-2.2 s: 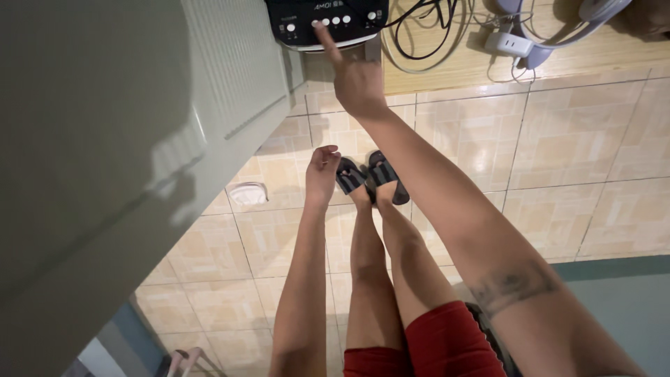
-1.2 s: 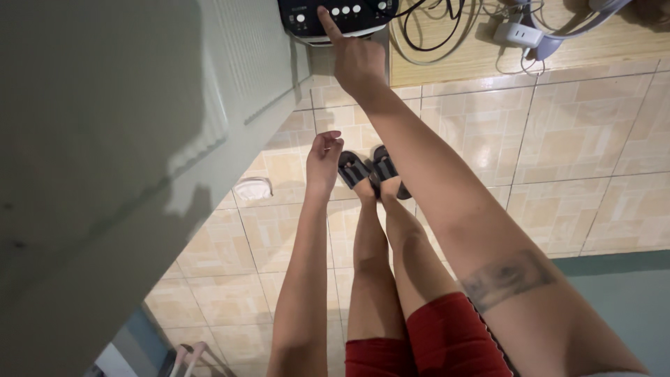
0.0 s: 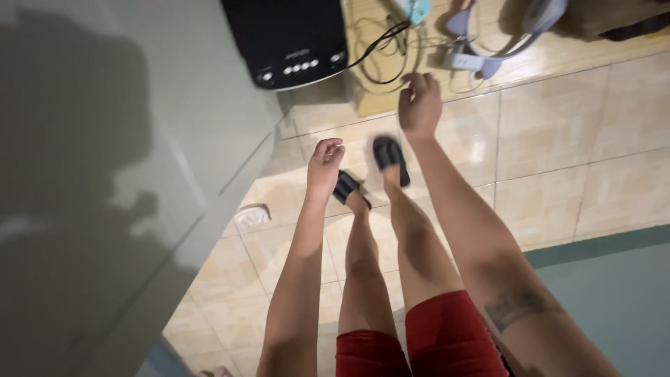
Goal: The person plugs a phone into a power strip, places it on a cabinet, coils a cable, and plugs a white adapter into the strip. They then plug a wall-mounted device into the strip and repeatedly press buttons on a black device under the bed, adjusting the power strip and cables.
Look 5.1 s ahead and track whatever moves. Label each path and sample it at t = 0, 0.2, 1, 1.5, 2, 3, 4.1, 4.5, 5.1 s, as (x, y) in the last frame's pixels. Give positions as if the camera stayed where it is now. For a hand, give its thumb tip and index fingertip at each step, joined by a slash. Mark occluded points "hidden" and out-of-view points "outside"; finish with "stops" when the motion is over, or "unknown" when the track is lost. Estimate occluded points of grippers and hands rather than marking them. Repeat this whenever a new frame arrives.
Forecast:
white and teal power strip: (410, 7) (410, 7) (410, 7) (410, 7) (410, 7) outside outside outside outside
left hand: (341, 148)/(339, 143) (363, 128)/(361, 123) (381, 93)/(379, 90) (379, 102)/(376, 100) (374, 96)/(371, 93) (334, 65)/(328, 58) outside (277, 62)/(235, 50) (312, 135)/(286, 113)
right hand: (407, 91)/(402, 75) (421, 63)/(423, 21) (415, 68)/(414, 25) (420, 54)/(419, 7) (406, 42)/(416, 9) (420, 27)/(424, 1) outside outside (330, 138)/(316, 128)

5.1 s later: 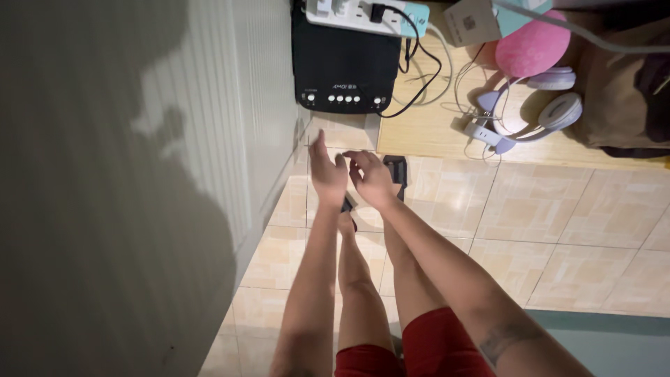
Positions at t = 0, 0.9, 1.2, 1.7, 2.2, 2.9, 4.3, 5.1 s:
left hand: (337, 157)/(320, 130) (324, 133)/(329, 94) (331, 140)/(329, 102) (409, 233)/(421, 199) unknown
right hand: (355, 167)/(346, 155) (352, 138)/(348, 97) (341, 143)/(344, 103) (431, 244)/(435, 211) unknown

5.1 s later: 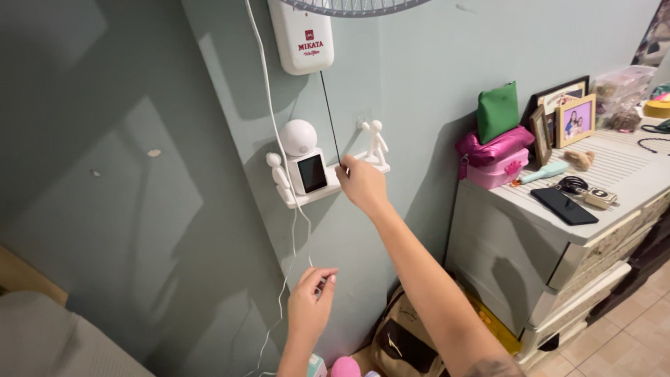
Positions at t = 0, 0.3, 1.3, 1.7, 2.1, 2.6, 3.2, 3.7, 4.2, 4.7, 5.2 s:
left hand: (333, 277)/(335, 272) (291, 290)/(294, 284) outside outside outside outside outside outside outside outside outside
right hand: (339, 170)/(345, 172) (318, 192)/(321, 177) outside outside outside outside outside outside outside outside outside

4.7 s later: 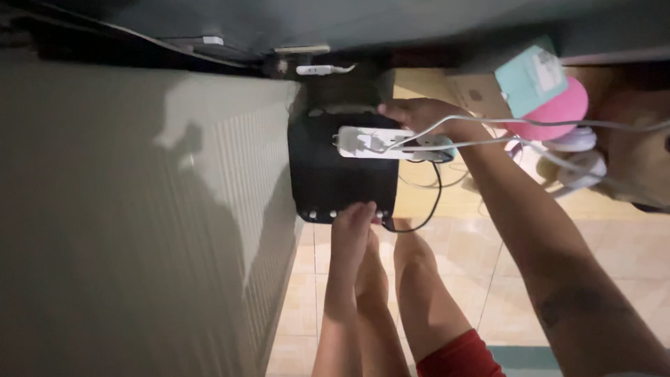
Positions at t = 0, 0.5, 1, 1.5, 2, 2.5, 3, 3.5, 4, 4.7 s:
white and teal power strip: (394, 145) (398, 100) (346, 152) (357, 127) (374, 55) (374, 55) (374, 55) (376, 59) (379, 53) (356, 78)
black appliance with white buttons: (344, 170) (347, 176) (347, 176) (347, 176) (344, 167) (342, 162) (343, 129) stops
left hand: (372, 206)/(377, 218) (387, 190)/(385, 188) (345, 170)/(347, 166) (323, 157)/(328, 158) (315, 173)/(318, 175) (327, 207)/(337, 205) (327, 179)/(337, 180) (327, 185)/(335, 186) (327, 184)/(335, 183) (340, 184)/(354, 196)
right hand: (380, 108)/(387, 110) (414, 102)/(417, 92) (337, 144)/(335, 129) (398, 101)/(396, 94) (378, 210)/(373, 213) (372, 205)/(359, 210) (388, 193)/(383, 204) (420, 43)/(418, 59) (431, 54)/(426, 51) (421, 85)/(427, 81)

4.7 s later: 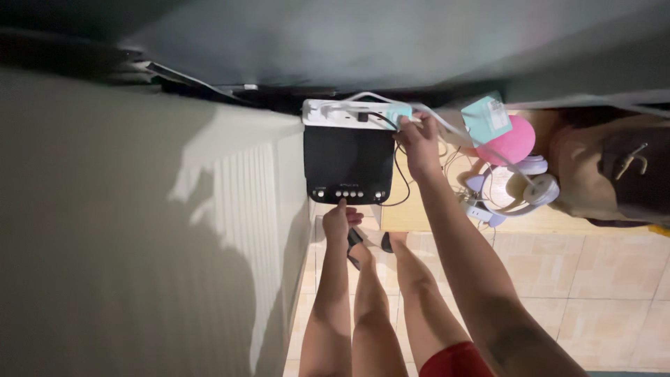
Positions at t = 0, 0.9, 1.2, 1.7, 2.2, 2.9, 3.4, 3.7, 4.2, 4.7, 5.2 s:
white and teal power strip: (357, 114) (356, 131) stops
black appliance with white buttons: (348, 157) (348, 157) (348, 157) (348, 157) (348, 157) (348, 157) (348, 157) (348, 157) (348, 157) (349, 155) (349, 181)
left hand: (343, 200)/(354, 210) (339, 221)/(332, 203) (328, 224)/(334, 192) (327, 215)/(342, 190) (333, 219)/(341, 193) (336, 224)/(343, 195) (341, 226)/(339, 190) (347, 214)/(334, 188) (353, 204)/(343, 187) (355, 203)/(355, 200) (363, 230)/(361, 225)
right hand: (406, 120)/(411, 117) (368, 217)/(360, 199) (361, 235)/(363, 198) (360, 220)/(359, 193) (363, 226)/(360, 192) (366, 225)/(361, 190) (367, 227)/(361, 190) (370, 220)/(369, 195) (380, 96)/(381, 88) (354, 103)/(358, 103) (342, 131)/(345, 132)

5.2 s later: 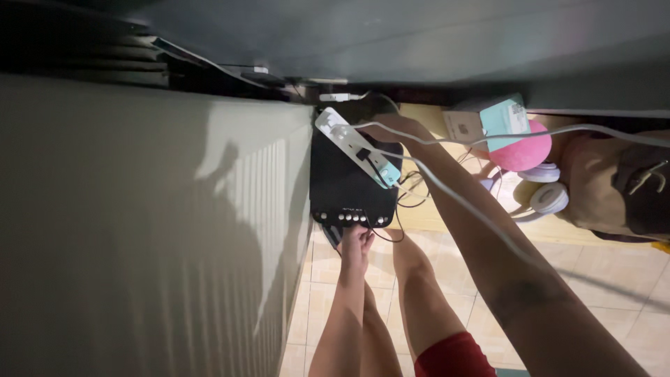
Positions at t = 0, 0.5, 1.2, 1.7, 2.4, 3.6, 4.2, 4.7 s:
left hand: (366, 227)/(364, 221) (360, 191)/(367, 194) (358, 183)/(367, 193) (356, 187)/(368, 196) (356, 191)/(366, 195) (349, 204)/(356, 205) (347, 224)/(346, 215) (347, 218)/(346, 212)
right hand: (352, 124)/(355, 126) (351, 144)/(341, 132) (339, 101)/(344, 97) (322, 105)/(335, 97) (355, 104)/(357, 105) (459, 213)/(464, 215) (424, 240)/(425, 240) (384, 215)/(373, 208)

